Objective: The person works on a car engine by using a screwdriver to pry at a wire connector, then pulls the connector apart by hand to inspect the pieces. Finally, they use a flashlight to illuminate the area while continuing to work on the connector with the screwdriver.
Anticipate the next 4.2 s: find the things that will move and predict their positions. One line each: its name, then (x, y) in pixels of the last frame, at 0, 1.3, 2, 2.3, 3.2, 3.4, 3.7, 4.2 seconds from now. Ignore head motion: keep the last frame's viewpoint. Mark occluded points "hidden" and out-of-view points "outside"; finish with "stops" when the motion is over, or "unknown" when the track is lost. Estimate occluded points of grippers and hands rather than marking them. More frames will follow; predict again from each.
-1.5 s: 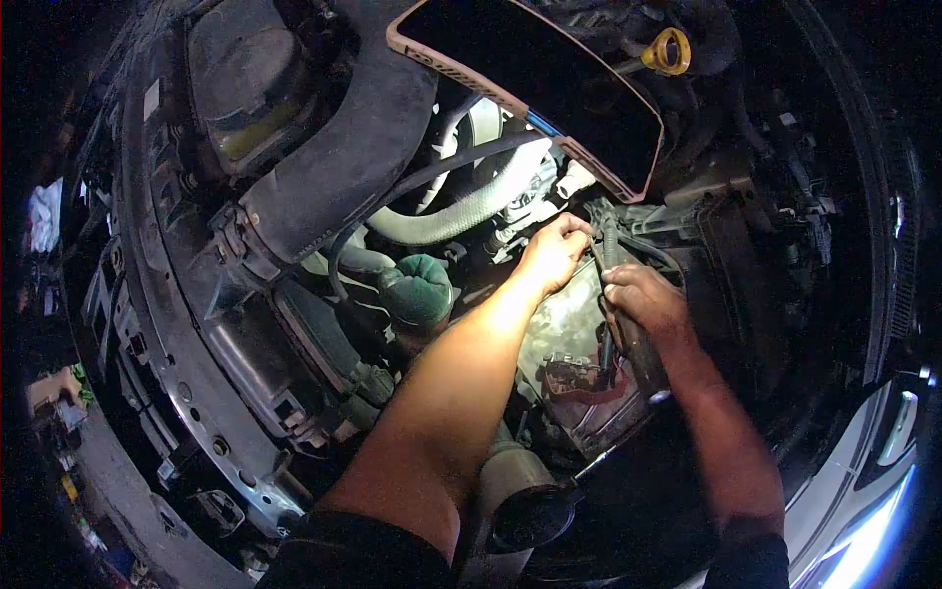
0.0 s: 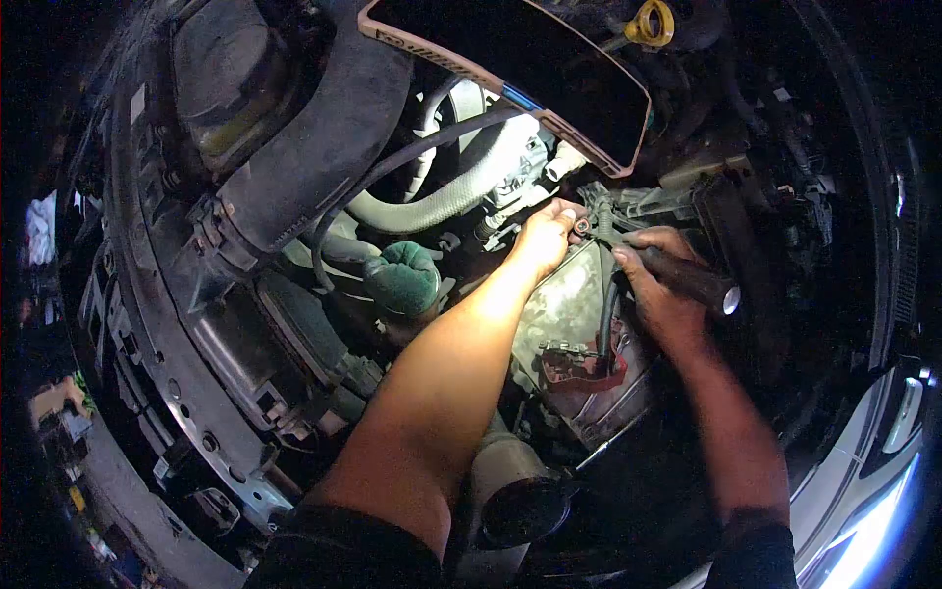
dark-handled screwdriver with metal cap: (668, 271) (666, 270) (668, 269) (655, 284) (657, 286) (670, 267) stops

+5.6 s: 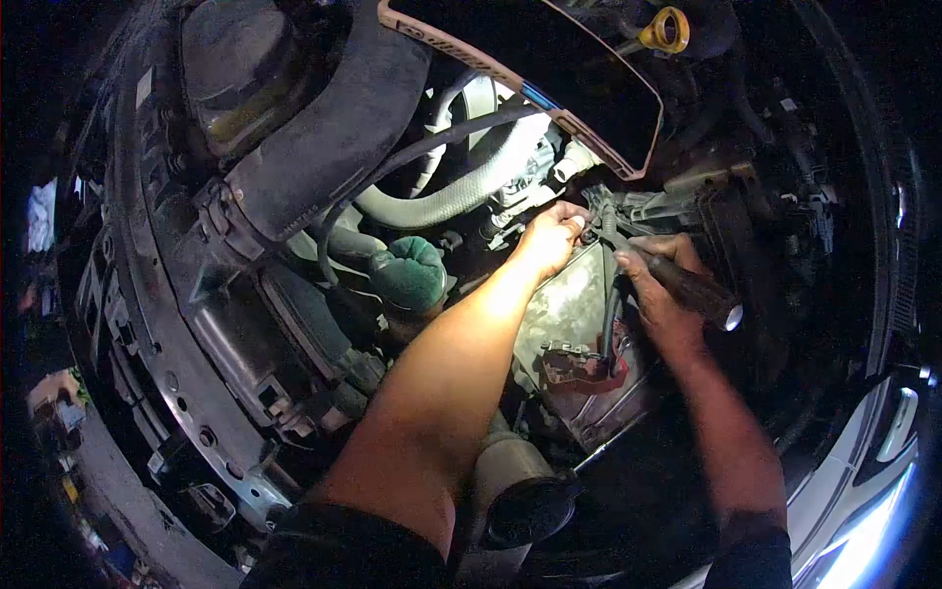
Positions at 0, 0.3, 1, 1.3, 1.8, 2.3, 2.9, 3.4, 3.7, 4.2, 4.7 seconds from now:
dark-handled screwdriver with metal cap: (668, 277) (654, 285) (681, 260) (671, 271) (664, 276) (656, 278) (661, 286) (654, 285) (650, 279) (654, 292) (650, 292)

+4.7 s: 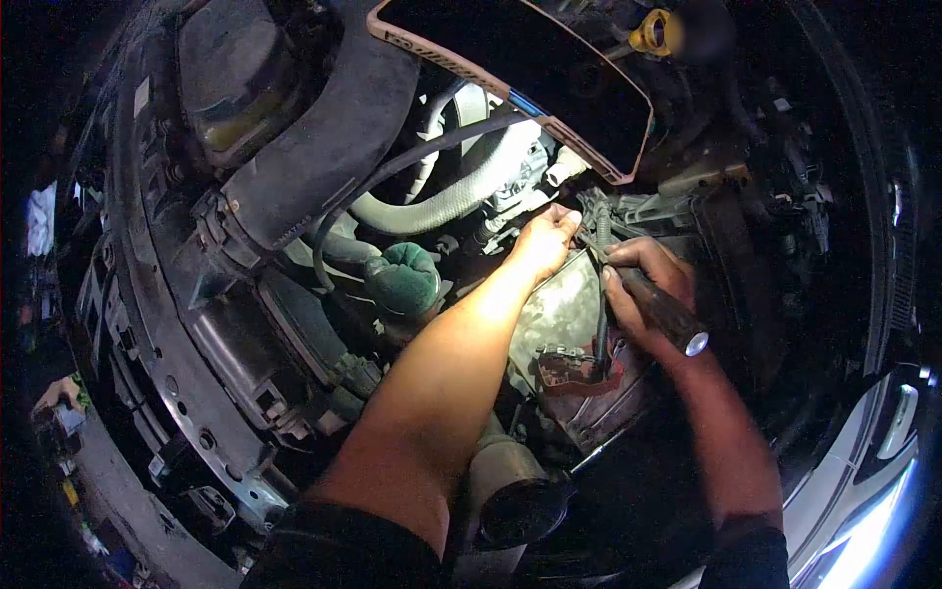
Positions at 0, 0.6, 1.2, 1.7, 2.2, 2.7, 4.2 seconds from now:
dark-handled screwdriver with metal cap: (643, 294) (645, 296) (635, 297) (627, 305) (655, 282) (649, 283) (648, 282)

